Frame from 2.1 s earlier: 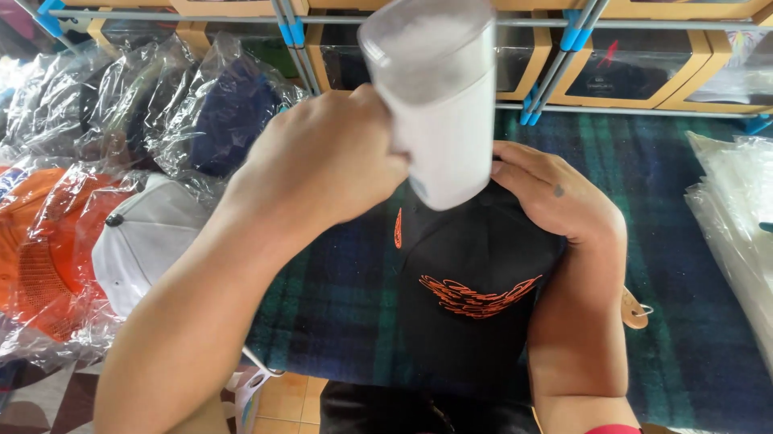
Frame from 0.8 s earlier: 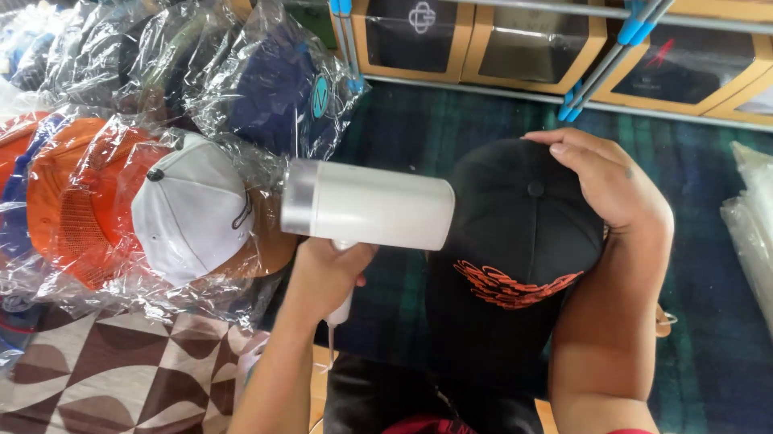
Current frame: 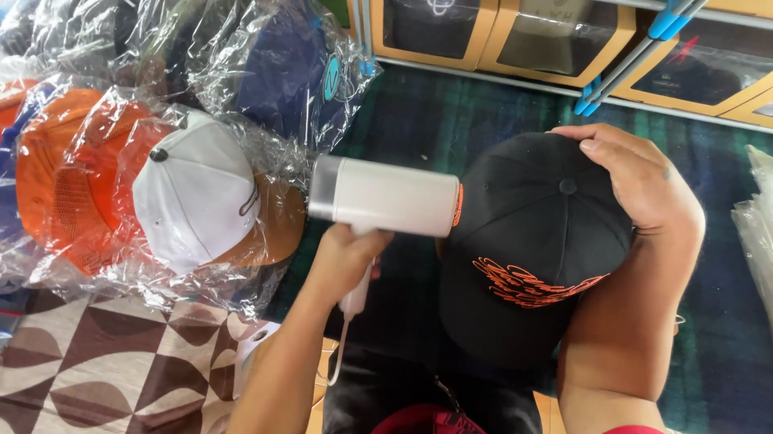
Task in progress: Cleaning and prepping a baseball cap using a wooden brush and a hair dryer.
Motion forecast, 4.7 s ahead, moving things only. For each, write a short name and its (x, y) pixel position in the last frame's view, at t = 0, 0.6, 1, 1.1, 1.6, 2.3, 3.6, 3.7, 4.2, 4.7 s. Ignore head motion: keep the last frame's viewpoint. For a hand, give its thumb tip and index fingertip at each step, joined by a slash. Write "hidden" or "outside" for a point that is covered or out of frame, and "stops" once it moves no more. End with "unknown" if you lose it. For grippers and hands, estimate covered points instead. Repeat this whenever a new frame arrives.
white handheld steamer (dryer-shaped): (378, 204) (573, 83) (619, 63) (615, 55) (417, 124) (423, 100) (439, 107) (431, 109) (424, 108) (624, 65)
left hand: (384, 236)/(377, 245) (491, 116)/(473, 107) (528, 88)/(530, 88) (528, 83)/(534, 71) (405, 166)/(397, 161) (413, 142)/(392, 139) (418, 138)/(398, 139) (414, 147)/(394, 147) (404, 149)/(403, 139) (541, 85)/(540, 66)
right hand: (586, 148)/(552, 136) (585, 147)/(552, 145) (588, 151)/(558, 155) (593, 154)/(562, 145) (600, 143)/(561, 139) (594, 145)/(559, 136) (597, 120)/(559, 141) (598, 124)/(561, 144) (607, 124)/(564, 151) (607, 115)/(560, 145)

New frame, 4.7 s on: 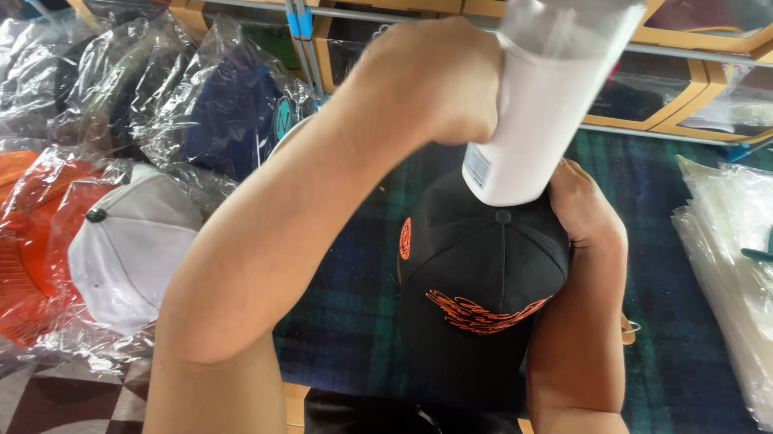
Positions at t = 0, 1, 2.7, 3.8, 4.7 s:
white handheld steamer (dryer-shaped): (541, 96) (474, 127) (767, 135) (580, 96) (639, 147)
left hand: (469, 118)/(470, 99) (410, 164)/(402, 142) (453, 159)/(465, 149) (421, 184)/(445, 174) (418, 186)/(444, 177)
right hand: (542, 138)/(505, 166) (520, 166)/(494, 163) (757, 222)/(756, 202) (622, 98)/(618, 116) (662, 209)/(661, 172)

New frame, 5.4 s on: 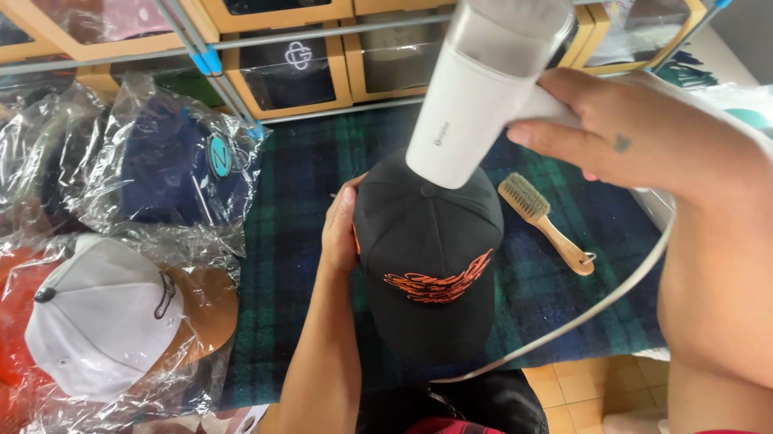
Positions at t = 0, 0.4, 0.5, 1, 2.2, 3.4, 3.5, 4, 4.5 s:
white handheld steamer (dryer-shaped): (487, 94) (602, 167) (585, 152) (584, 204) (549, 121) (593, 180) (563, 154) (586, 229) (579, 332)
right hand: (523, 135)/(526, 109) (610, 211)/(629, 237) (600, 196)/(594, 206) (585, 241)/(569, 247) (571, 178)/(570, 140) (597, 240)/(601, 257) (580, 225)/(586, 212) (574, 315)/(618, 309) (540, 363)/(537, 357)

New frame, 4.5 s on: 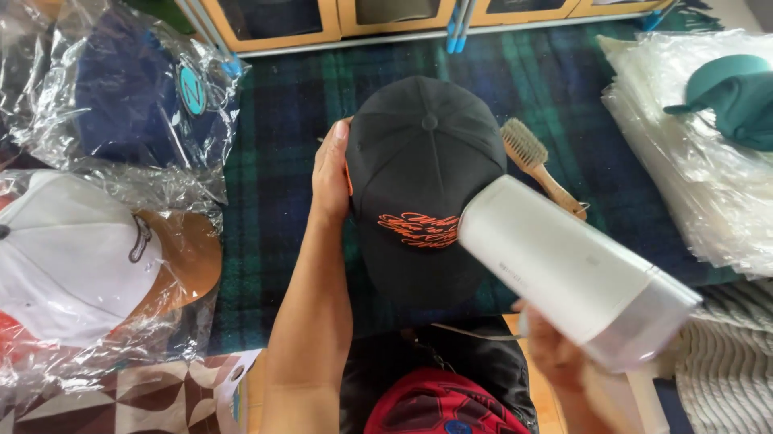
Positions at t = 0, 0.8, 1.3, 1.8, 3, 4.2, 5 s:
white handheld steamer (dryer-shaped): (570, 275) (584, 227) (575, 226) (576, 233) (545, 94) (341, 199) (334, 259)
left hand: (341, 123)/(372, 126) (339, 125)/(369, 118) (338, 122)/(370, 124) (336, 125)/(368, 126) (337, 124)/(366, 144) (351, 266)/(333, 234) (302, 270)/(321, 246)
right hand: (530, 306)/(527, 300) (565, 280)/(584, 252) (555, 279)/(595, 215) (561, 271)/(580, 253) (562, 118)/(549, 139) (444, 94)/(417, 81) (450, 88)/(417, 76)

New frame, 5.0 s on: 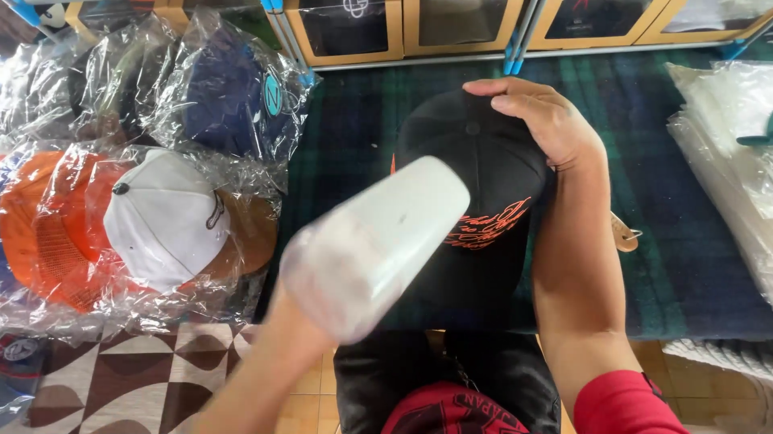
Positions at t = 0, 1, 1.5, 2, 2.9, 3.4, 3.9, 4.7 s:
white handheld steamer (dryer-shaped): (374, 247) (419, 206) (421, 315) (446, 318) (532, 320) (418, 251) (425, 24) (503, 3)
left hand: (345, 254)/(364, 234) (365, 277)/(362, 268) (389, 291)/(380, 295) (391, 314)/(395, 303) (467, 312)/(468, 300) (415, 285)/(379, 219) (391, 70)/(383, 75) (441, 41)/(447, 28)
right hand: (497, 102)/(468, 91) (496, 105)/(466, 91) (498, 107)/(468, 94) (501, 108)/(469, 93) (501, 105)/(468, 91) (490, 102)/(465, 93) (493, 93)/(476, 100) (556, 104)/(546, 115)

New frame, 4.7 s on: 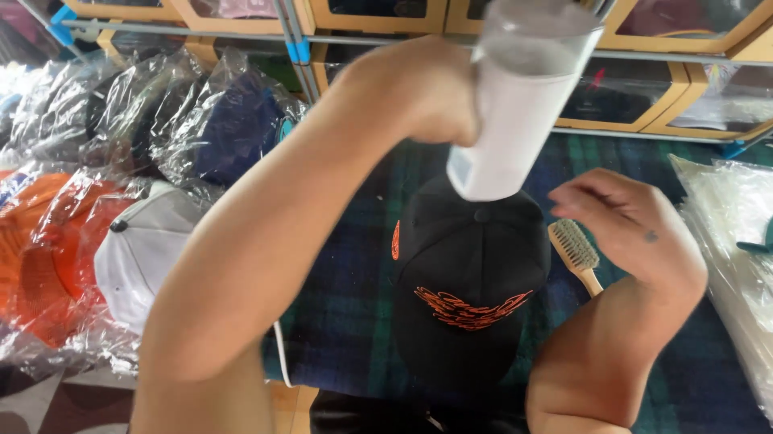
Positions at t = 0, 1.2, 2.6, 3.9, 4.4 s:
white handheld steamer (dryer-shaped): (517, 106) (364, 146) (329, 229) (572, 64) outside
left hand: (455, 134)/(461, 117) (354, 193)/(334, 175) (331, 259)/(327, 258) (545, 134)/(488, 31) (477, 207)/(487, 177)
right hand: (560, 195)/(550, 203) (494, 181)/(473, 168) (504, 184)/(472, 169) (556, 210)/(577, 127) outside/(771, 163)

